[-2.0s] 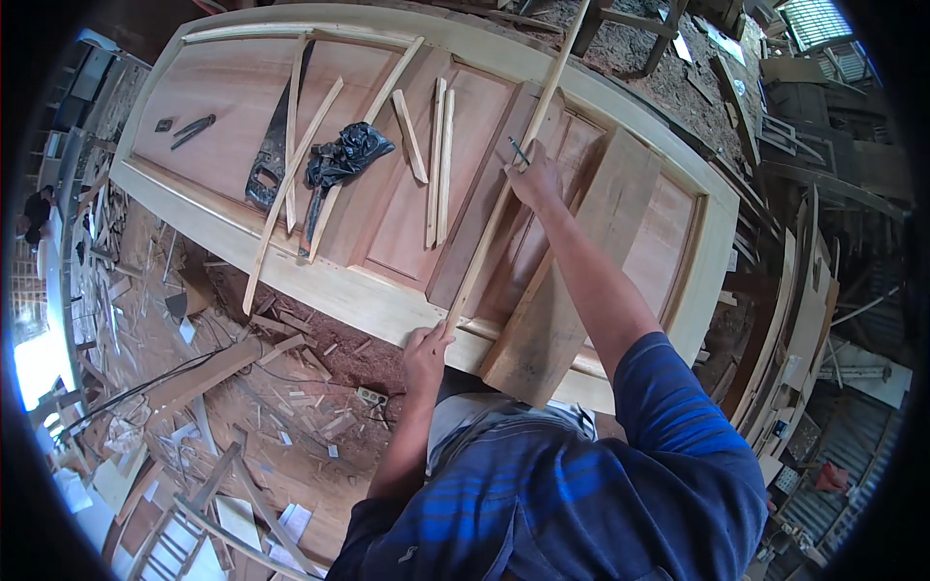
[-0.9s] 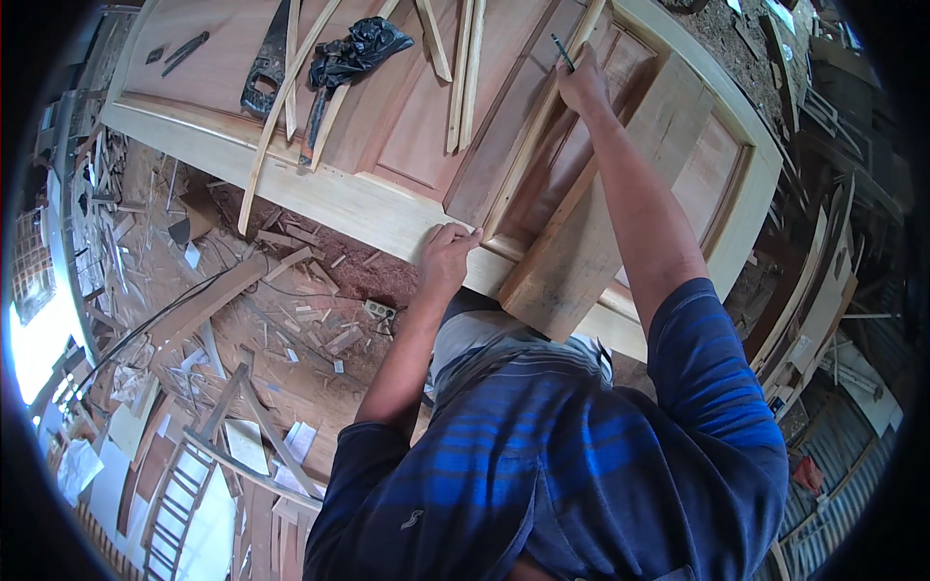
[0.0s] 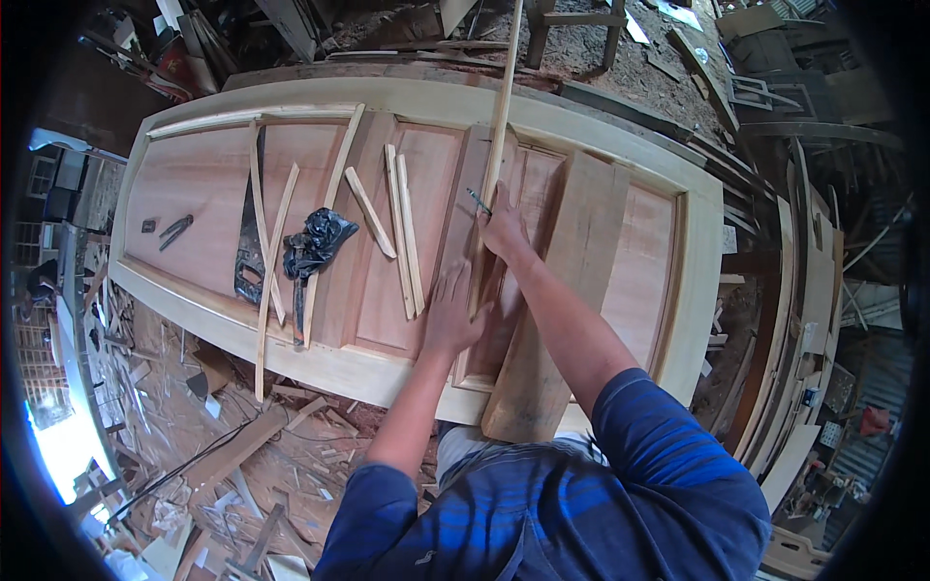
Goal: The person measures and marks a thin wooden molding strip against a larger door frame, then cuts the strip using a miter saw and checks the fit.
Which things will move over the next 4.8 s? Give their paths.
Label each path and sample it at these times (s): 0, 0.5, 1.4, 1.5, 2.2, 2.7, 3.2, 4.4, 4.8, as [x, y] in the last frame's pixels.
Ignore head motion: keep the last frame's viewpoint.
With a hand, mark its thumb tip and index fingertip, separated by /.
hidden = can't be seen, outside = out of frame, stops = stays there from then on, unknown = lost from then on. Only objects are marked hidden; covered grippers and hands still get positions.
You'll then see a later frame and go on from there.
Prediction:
long thin wooden molding strip: [494, 163] [500, 164] [494, 170] [492, 169] [490, 169] [492, 170] [491, 168] [505, 116] [544, 235]
dark green pencil: [480, 202] [553, 136] [541, 112] [540, 112] [540, 113] [540, 112] [541, 112] [614, 365] [699, 356]
left hand: [488, 305]/[469, 268] [492, 298]/[480, 254] [481, 305]/[473, 262] [480, 305]/[472, 263] [479, 303]/[470, 262] [480, 303]/[471, 260] [480, 304]/[472, 262] [447, 254]/[433, 246] [394, 390]/[386, 381]
right hand: [481, 213]/[504, 181] [534, 138]/[529, 148] [523, 113]/[523, 119] [521, 115]/[522, 122] [520, 115]/[521, 121] [520, 111]/[520, 116] [522, 115]/[523, 121] [599, 348]/[588, 341] [671, 351]/[691, 326]

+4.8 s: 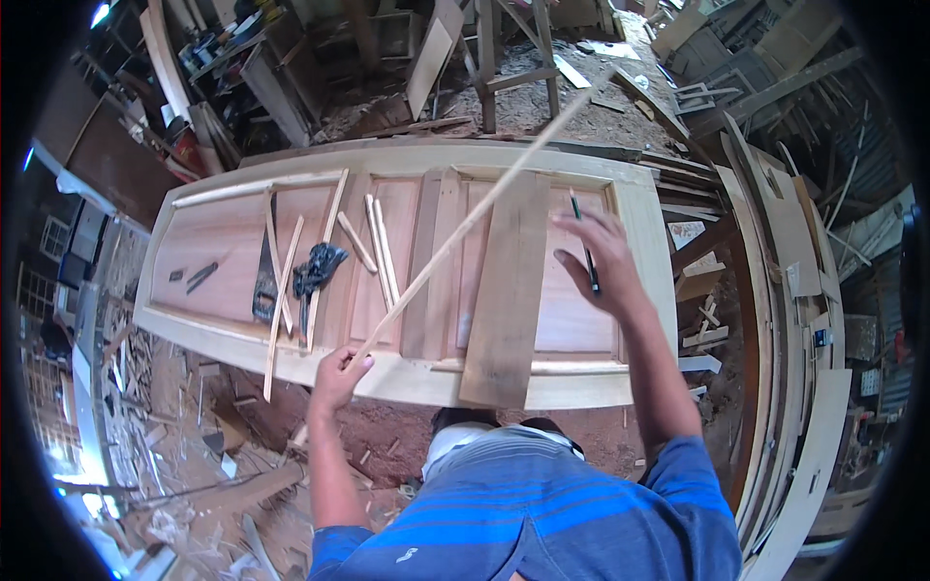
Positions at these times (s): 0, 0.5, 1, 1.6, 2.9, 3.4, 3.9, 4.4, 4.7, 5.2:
long thin wooden molding strip: [468, 224] [544, 408] [523, 480] [465, 469] [480, 463] [488, 469] [470, 455] [482, 407] [501, 414] [557, 481]
dark green pencil: [586, 247] [622, 391] [610, 528] [551, 523] [570, 514] [577, 516] [608, 537] [590, 448] [595, 453] [607, 516]
left hand: [371, 361]/[366, 359] [447, 456]/[415, 430] [495, 477]/[443, 464] [457, 473]/[406, 454] [472, 467]/[426, 446] [480, 472]/[430, 452] [494, 467]/[450, 444] [486, 428]/[459, 408] [501, 431]/[478, 409] [523, 481]/[503, 453]
right hand: [561, 252]/[560, 220] [594, 408]/[600, 384] [589, 517]/[584, 498] [530, 506]/[520, 503] [547, 501]/[540, 497] [557, 502]/[549, 497] [561, 512]/[559, 496] [558, 435]/[578, 423] [573, 440]/[587, 432] [591, 503]/[604, 502]

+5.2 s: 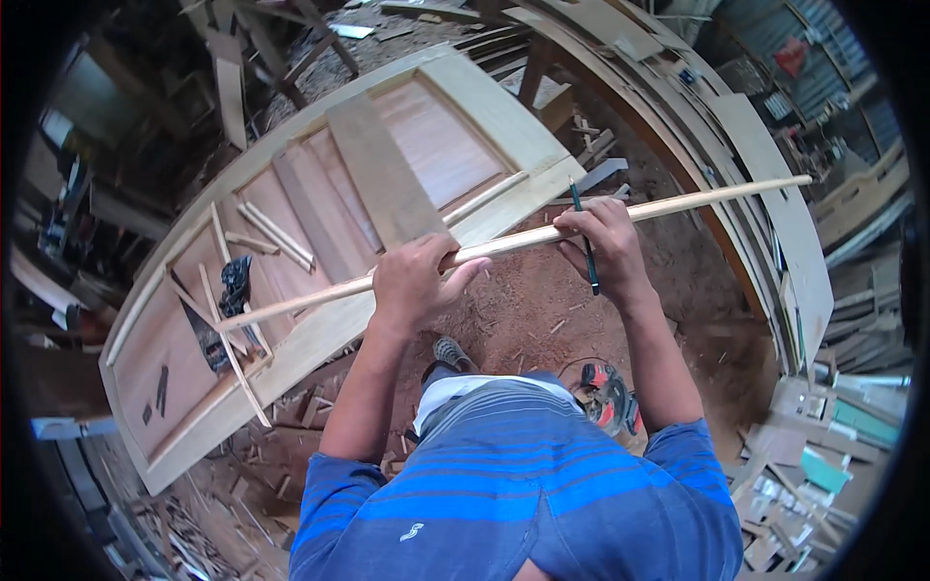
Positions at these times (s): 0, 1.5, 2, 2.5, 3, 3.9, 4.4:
long thin wooden molding strip: [511, 243] [713, 438] [723, 510] [729, 530] [708, 556] outside outside
dark green pencil: [584, 240] [709, 501] [744, 531] [745, 545] [730, 567] outside outside
left hand: [485, 266]/[451, 260] [674, 438]/[660, 427] [697, 503]/[683, 500] [706, 532]/[700, 526] [691, 554]/[694, 551] [661, 578]/[667, 579] outside
right hand: [561, 244]/[566, 225] [718, 484]/[719, 473] [749, 521]/[749, 511] [744, 539]/[746, 532] [725, 562]/[728, 556] outside outside

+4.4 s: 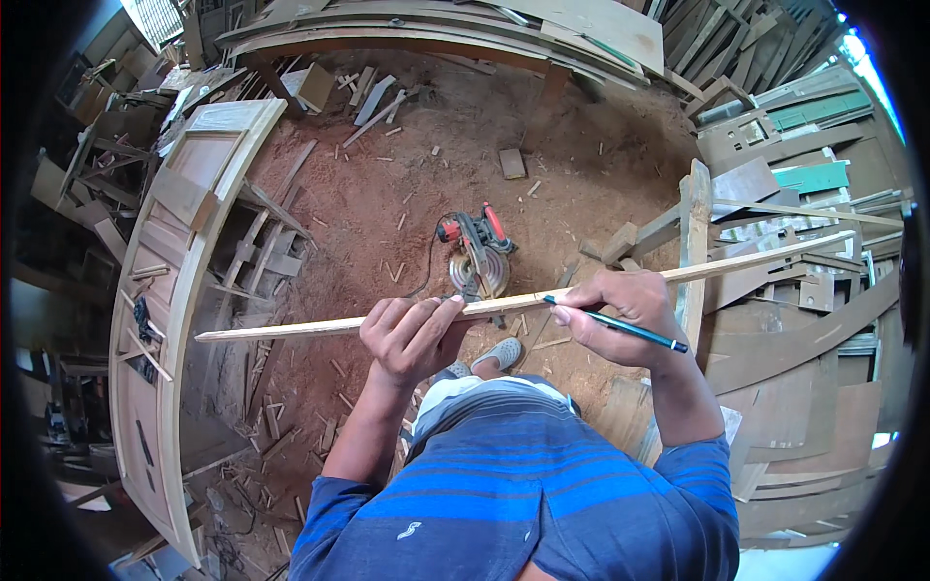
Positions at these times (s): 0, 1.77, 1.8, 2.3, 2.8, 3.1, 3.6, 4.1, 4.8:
long thin wooden molding strip: [509, 304] [525, 282] [525, 281] [510, 283] [493, 294] [488, 291] [477, 288] [475, 284] [476, 279]
dark green pencil: [618, 324] [624, 306] [611, 311] [594, 394] [526, 276] [519, 261] [527, 244] [537, 225] [496, 192]
left hand: [461, 310]/[459, 298] [526, 298]/[504, 297] [527, 295]/[504, 295] [501, 308]/[489, 311] [486, 311]/[477, 316] [482, 309]/[474, 309] [469, 311]/[462, 319] [470, 303]/[459, 313] [470, 303]/[461, 311]
right hand: [567, 320]/[571, 308] [596, 289]/[584, 296] [585, 297]/[576, 306] [592, 406]/[586, 405] [509, 271]/[508, 278] [502, 264]/[502, 267] [499, 261]/[497, 262] [518, 217]/[521, 211] [487, 198]/[495, 205]

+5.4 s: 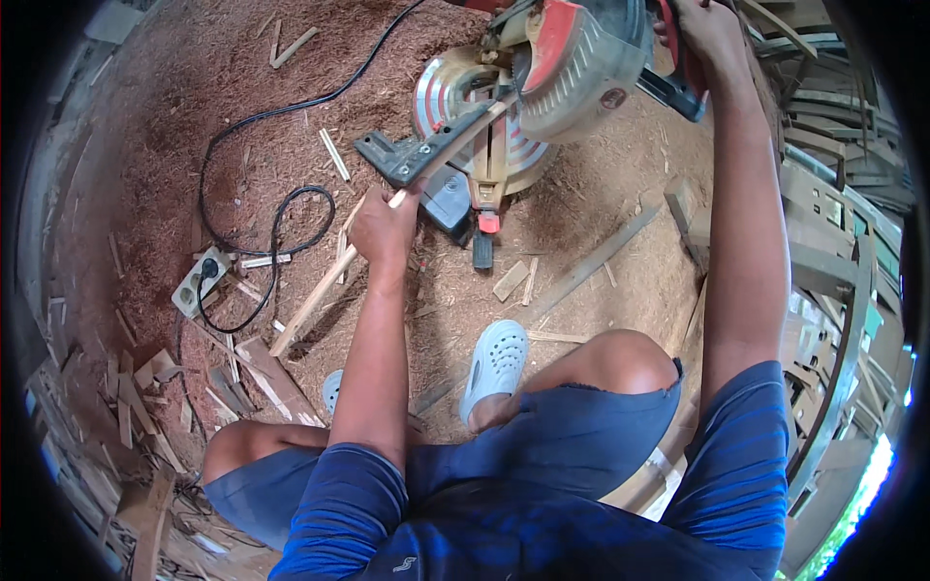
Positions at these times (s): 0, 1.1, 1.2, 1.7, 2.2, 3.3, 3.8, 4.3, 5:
long thin wooden molding strip: [465, 137] [458, 139] [465, 139] [459, 142] [454, 146] [450, 153] stops
dark green pencil: hidden [711, 48] [725, 58] hidden hidden [715, 154] [710, 165] [693, 191] [693, 196]
red and grey miter saw: [549, 73] [525, 81] [540, 85] [551, 86] [551, 99] [537, 131] stops
left hand: [422, 190]/[391, 211] [406, 189]/[380, 176] [416, 186]/[388, 173] [419, 188]/[388, 179] [414, 189]/[388, 191] stops
right hand: outside/[668, 10] [662, 8]/[633, 37] [677, 16]/[649, 36] [681, 3]/[658, 24] [700, 24]/[662, 39] [692, 113]/[632, 124] [690, 122]/[636, 136] [677, 150]/[624, 155] [676, 155]/[624, 157]

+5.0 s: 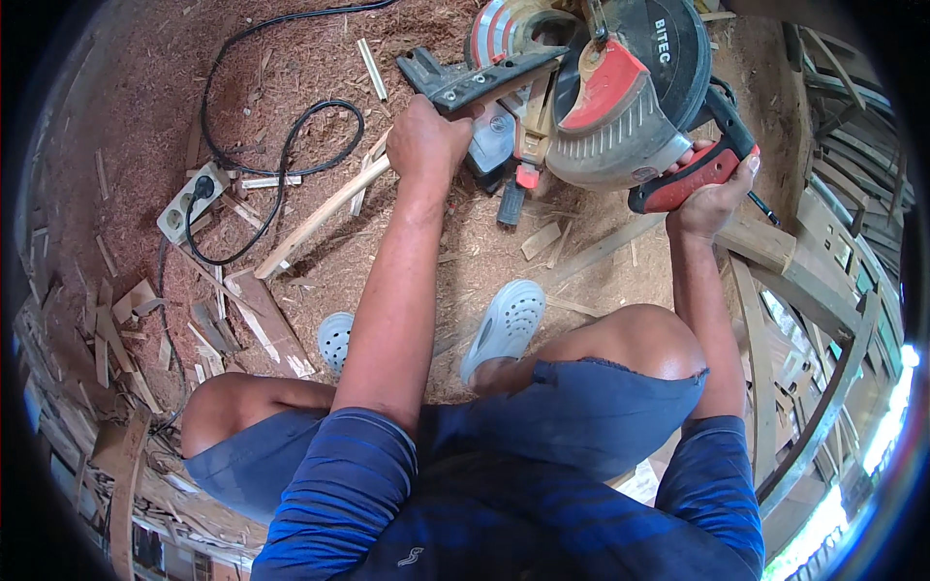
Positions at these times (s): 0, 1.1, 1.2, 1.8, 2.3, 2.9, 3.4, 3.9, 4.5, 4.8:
long thin wooden molding strip: [506, 86] [506, 87] [502, 87] [505, 86] [503, 89] [392, 156] stops
dark green pencil: [761, 206] [758, 206] [757, 207] [741, 212] [739, 212] [788, 184] [775, 191] [763, 199] [745, 209] [733, 215]
right hand: [755, 160]/[701, 143] [757, 164]/[700, 145] [753, 164]/[698, 147] [739, 170]/[687, 150] [741, 177]/[693, 152] [775, 137]/[723, 132] [769, 147]/[713, 135] [758, 156]/[702, 140] [747, 170]/[689, 150] [733, 175]/[679, 155]

